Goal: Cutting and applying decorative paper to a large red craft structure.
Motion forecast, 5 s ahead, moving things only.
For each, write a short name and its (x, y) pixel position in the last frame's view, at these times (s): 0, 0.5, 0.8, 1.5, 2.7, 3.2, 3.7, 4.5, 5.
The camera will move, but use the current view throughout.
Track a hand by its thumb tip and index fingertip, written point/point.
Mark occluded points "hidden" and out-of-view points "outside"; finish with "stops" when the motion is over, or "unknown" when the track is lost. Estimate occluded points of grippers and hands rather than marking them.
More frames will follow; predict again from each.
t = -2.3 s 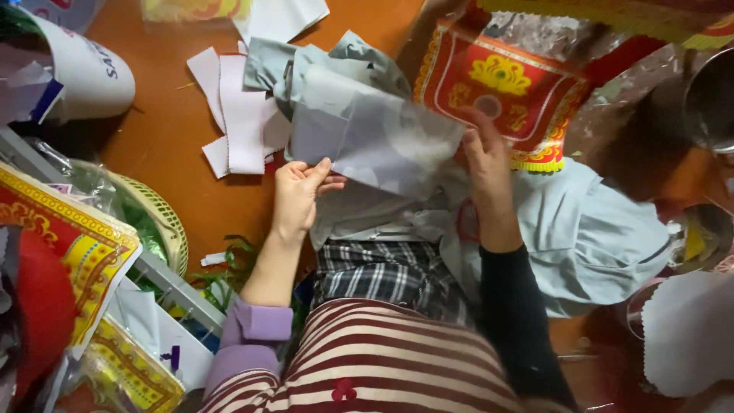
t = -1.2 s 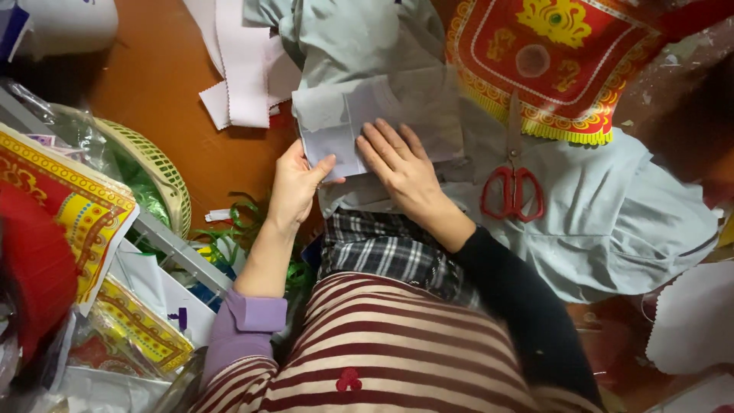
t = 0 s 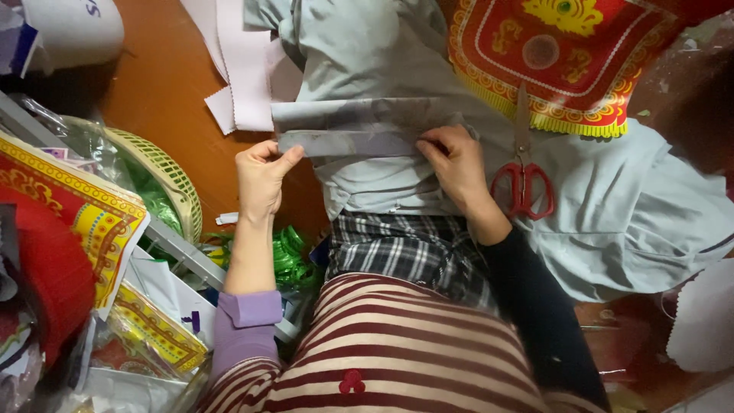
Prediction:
grey paper sheet: (361, 128) (358, 127) (358, 131) (382, 158) (375, 99) (318, 62) (338, 56) (459, 134) (483, 157)
left hand: (301, 151)/(299, 149) (303, 139)/(285, 136) (306, 138)/(302, 120) (304, 163)/(316, 147) (383, 132)/(400, 126) (329, 84)/(336, 84) (355, 86)/(368, 92) (437, 163)/(437, 150) (459, 183)/(453, 166)
right hand: (420, 144)/(423, 138) (421, 135)/(438, 108) (422, 132)/(431, 129) (443, 165)/(449, 156) (453, 168)/(443, 157) (408, 231)/(406, 221) (431, 175)/(445, 143) (479, 152)/(444, 118) (497, 181)/(479, 132)

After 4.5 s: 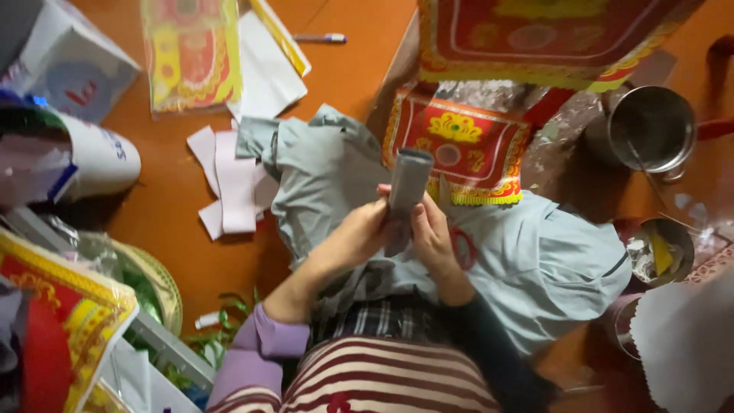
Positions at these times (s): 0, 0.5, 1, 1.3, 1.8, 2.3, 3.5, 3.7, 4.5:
grey paper sheet: (406, 197) (423, 207) (440, 208) (446, 216) (449, 210) (436, 191) (384, 149) (334, 123) (369, 159)
left hand: (397, 224)/(395, 214) (412, 230)/(403, 216) (405, 225)/(408, 213) (411, 227)/(416, 217) (413, 226)/(412, 223) (400, 214)/(397, 213) (393, 162)/(410, 166) (344, 130)/(366, 129) (375, 170)/(384, 179)
right hand: (419, 204)/(392, 187) (436, 222)/(418, 192) (423, 216)/(415, 196) (443, 199)/(444, 190) (433, 205)/(422, 203) (426, 201)/(417, 187) (400, 197)/(396, 201) (410, 206)/(404, 215) (408, 204)/(415, 191)

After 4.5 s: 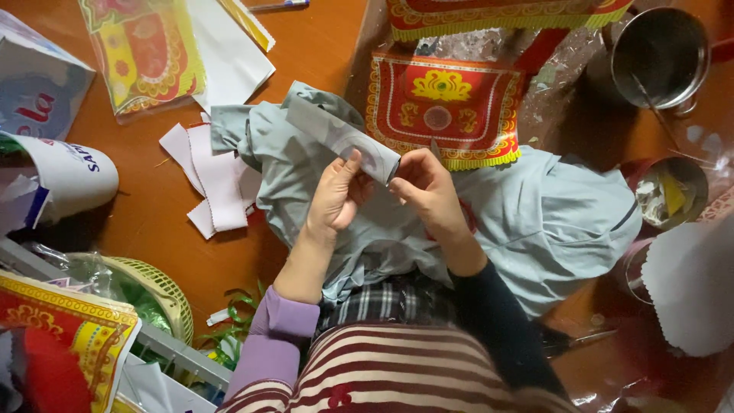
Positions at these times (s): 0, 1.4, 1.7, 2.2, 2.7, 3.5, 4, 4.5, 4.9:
grey paper sheet: (344, 140) (293, 132) (295, 144) (310, 151) (299, 130) (317, 62) (353, 67) (372, 83) (326, 100)
red-handled scissors: (438, 166) (389, 220) (354, 217) (377, 200) (370, 203) (360, 216) (362, 222) (366, 218) (357, 222)
left hand: (353, 151)/(363, 159) (358, 142)/(351, 131) (371, 147)/(375, 149) (377, 156)/(378, 153) (381, 152)/(381, 153) (368, 139)/(352, 112) (357, 140)/(340, 96) (365, 152)/(351, 110) (343, 123)/(343, 108)
right hand: (390, 184)/(396, 169) (398, 221)/(394, 200) (371, 201)/(377, 157) (385, 199)/(381, 181) (382, 201)/(378, 183) (380, 213)/(374, 201) (387, 216)/(384, 209) (394, 215)/(391, 207) (381, 220)/(375, 214)

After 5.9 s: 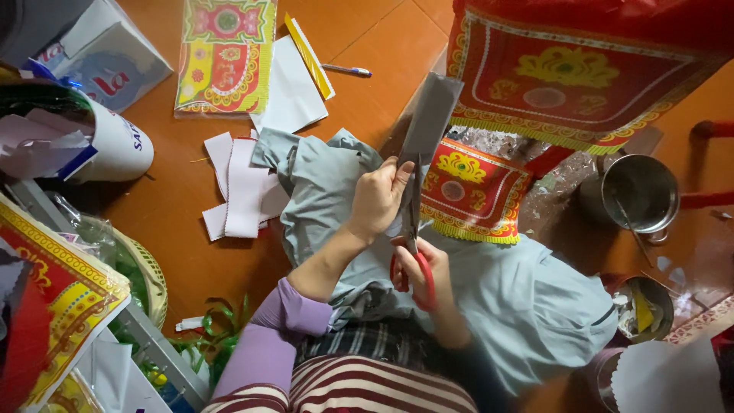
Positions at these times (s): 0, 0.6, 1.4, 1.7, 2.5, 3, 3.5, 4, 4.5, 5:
grey paper sheet: (420, 151) (432, 164) (421, 192) (421, 192) (427, 186) (419, 202) (417, 212) (406, 210) stops
red-handled scissors: (413, 239) (418, 231) (426, 227) (425, 226) (421, 233) (429, 238) (422, 226) (416, 237) stops
left hand: (409, 165)/(400, 178) (415, 181)/(407, 189) (423, 195)/(422, 199) (426, 192)/(427, 192) (409, 192)/(408, 189) (413, 198)/(407, 204) (415, 178)/(399, 192) (407, 161)/(404, 172) (413, 180)/(404, 185) (408, 178)/(402, 175)
right hand: (400, 250)/(393, 247) (407, 246)/(404, 246) (404, 237)/(396, 243) (409, 235)/(401, 239) (408, 243)/(406, 242) (414, 238)/(409, 231) (414, 233)/(402, 238) (403, 246)/(396, 236) (401, 243)/(398, 240) (411, 249)/(407, 242)

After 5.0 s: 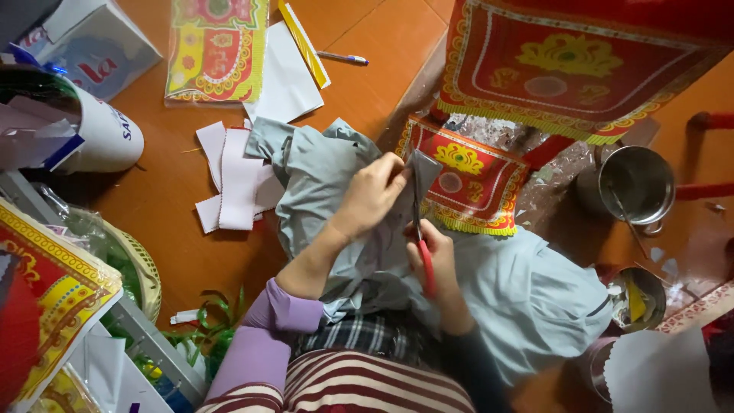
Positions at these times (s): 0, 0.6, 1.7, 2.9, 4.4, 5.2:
grey paper sheet: (401, 209) (411, 231) (373, 203) (356, 198) (392, 176) (394, 168)
red-handled scissors: (419, 229) (421, 220) (409, 232) (428, 225) (432, 201) (407, 212)
grey paper offcut strip: hidden hidden hidden (405, 165) (185, 181) (185, 181)
left hand: (406, 172)/(399, 169) (414, 181)/(412, 184) (392, 185)/(391, 190) (384, 158)/(384, 155) (399, 193)/(398, 184) (401, 174)/(402, 176)
right hand: (408, 243)/(404, 236) (414, 225)/(406, 225) (402, 245)/(399, 235) (414, 242)/(411, 241) (404, 217)/(422, 198) (396, 229)/(401, 219)

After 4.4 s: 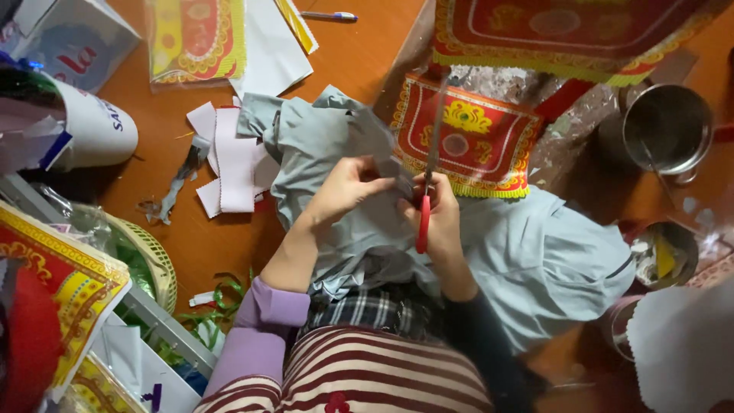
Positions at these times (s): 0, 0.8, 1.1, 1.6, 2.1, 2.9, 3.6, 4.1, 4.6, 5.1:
grey paper sheet: (384, 161) (384, 153) (386, 154) (377, 140) (371, 147) (220, 185) (286, 174) (291, 185) (265, 187) (176, 156)
red-handled scissors: (428, 184) (404, 197) (407, 198) (403, 201) (400, 203) (285, 214) (302, 211) (304, 215) (291, 224) (426, 206)
left hand: (392, 178)/(391, 168) (391, 158)/(393, 161) (393, 166)/(396, 167) (384, 158)/(387, 158) (377, 166)/(376, 167) (172, 179)/(170, 175) (260, 179)/(258, 171) (250, 178)/(254, 178) (225, 184)/(227, 179) (130, 164)/(126, 157)
right hand: (400, 202)/(417, 181) (393, 215)/(398, 204) (397, 218)/(403, 206) (390, 221)/(388, 206) (395, 228)/(392, 210) (290, 235)/(292, 229) (299, 225)/(297, 219) (302, 231)/(301, 224) (286, 236)/(293, 227) (438, 228)/(436, 213)

